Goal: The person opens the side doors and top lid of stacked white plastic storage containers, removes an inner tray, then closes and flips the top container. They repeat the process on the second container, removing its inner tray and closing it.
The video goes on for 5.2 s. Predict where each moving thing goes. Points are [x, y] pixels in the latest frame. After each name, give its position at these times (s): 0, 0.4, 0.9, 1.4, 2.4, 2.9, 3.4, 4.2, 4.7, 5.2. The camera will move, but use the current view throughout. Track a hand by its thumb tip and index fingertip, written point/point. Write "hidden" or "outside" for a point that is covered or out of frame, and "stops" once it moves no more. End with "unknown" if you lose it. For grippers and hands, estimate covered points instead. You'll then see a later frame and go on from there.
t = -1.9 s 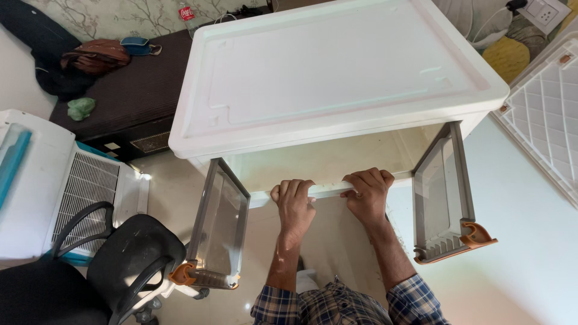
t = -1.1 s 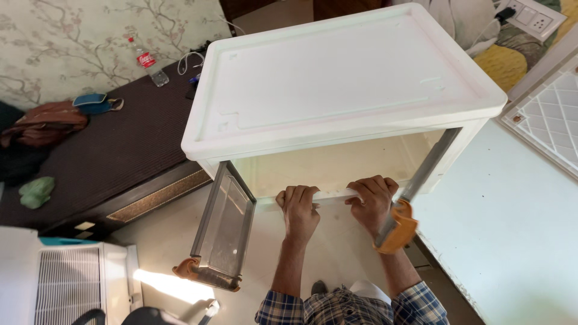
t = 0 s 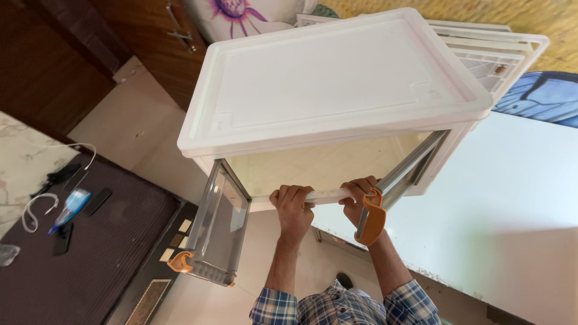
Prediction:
white plastic storage container with clear doors: [327, 142] [332, 138] [333, 148] [335, 154] [334, 162] [338, 161] [335, 164] [343, 160] [328, 181] [328, 181]
white plastic container lid: [325, 79] [336, 77] [337, 90] [339, 101] [340, 114] [342, 117] [338, 122] [343, 125] [325, 144] [325, 144]
left hand: [309, 201]/[311, 191] [308, 192]/[311, 184] [303, 193]/[308, 186] [305, 198]/[311, 190] [310, 207]/[316, 194] [311, 207]/[316, 196] [309, 208]/[314, 198] [312, 200]/[318, 193] [309, 210]/[313, 192] [300, 215]/[304, 192]
right hand: [341, 197]/[343, 190] [338, 195]/[339, 187] [331, 202]/[333, 195] [333, 208]/[336, 200] [331, 215]/[338, 202] [332, 212]/[337, 202] [332, 214]/[335, 205] [334, 209]/[338, 200] [335, 219]/[354, 208] [334, 223]/[354, 212]

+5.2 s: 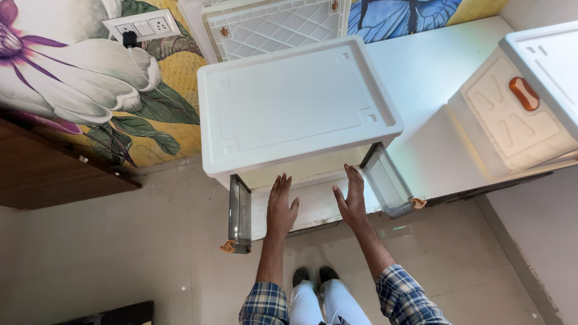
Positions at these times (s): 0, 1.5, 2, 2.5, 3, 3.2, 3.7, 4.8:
white plastic container lid: [294, 103] [294, 103] [294, 103] [294, 103] [301, 129] [302, 129] [304, 129] [300, 124]
left hand: [298, 200]/[290, 177] [276, 203]/[275, 186] [275, 202]/[276, 186] [263, 203]/[261, 188] [263, 203]/[261, 186] [262, 204]/[261, 186] [262, 204]/[262, 186] [261, 198]/[267, 173]
right hand: [335, 187]/[346, 167] [359, 178]/[340, 173] [363, 178]/[341, 173] [360, 178]/[343, 172] [354, 180]/[342, 171] [354, 182]/[343, 171] [345, 180]/[343, 164] [329, 185]/[349, 156]

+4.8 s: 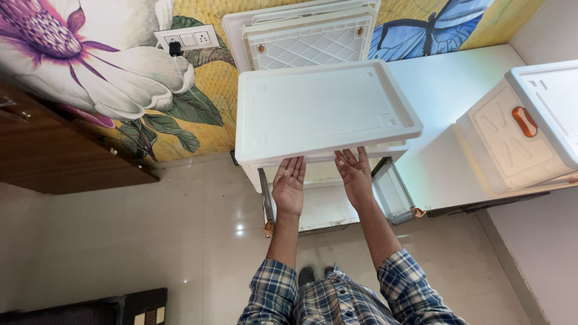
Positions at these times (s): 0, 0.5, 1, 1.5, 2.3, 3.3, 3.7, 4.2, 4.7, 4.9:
white plastic container lid: [322, 109] [319, 105] [324, 106] [324, 105] [325, 97] [322, 79] [324, 74] [321, 67] [324, 50] [322, 14]
left hand: [287, 171]/[290, 153] [257, 167]/[259, 148] [260, 156]/[258, 143] [260, 148]/[257, 135] [260, 148]/[257, 127] [286, 113]/[279, 109] [291, 100]/[279, 92] [283, 82]/[277, 82] [289, 66]/[275, 55] [300, 48]/[273, 29]
right hand: [343, 164]/[359, 142] [349, 159]/[358, 145] [375, 138]/[391, 127] [390, 123]/[393, 112] [392, 112]/[398, 98] [365, 113]/[400, 90] [375, 102]/[403, 80] [367, 88]/[406, 70] [356, 85]/[388, 53] [358, 84]/[389, 45]

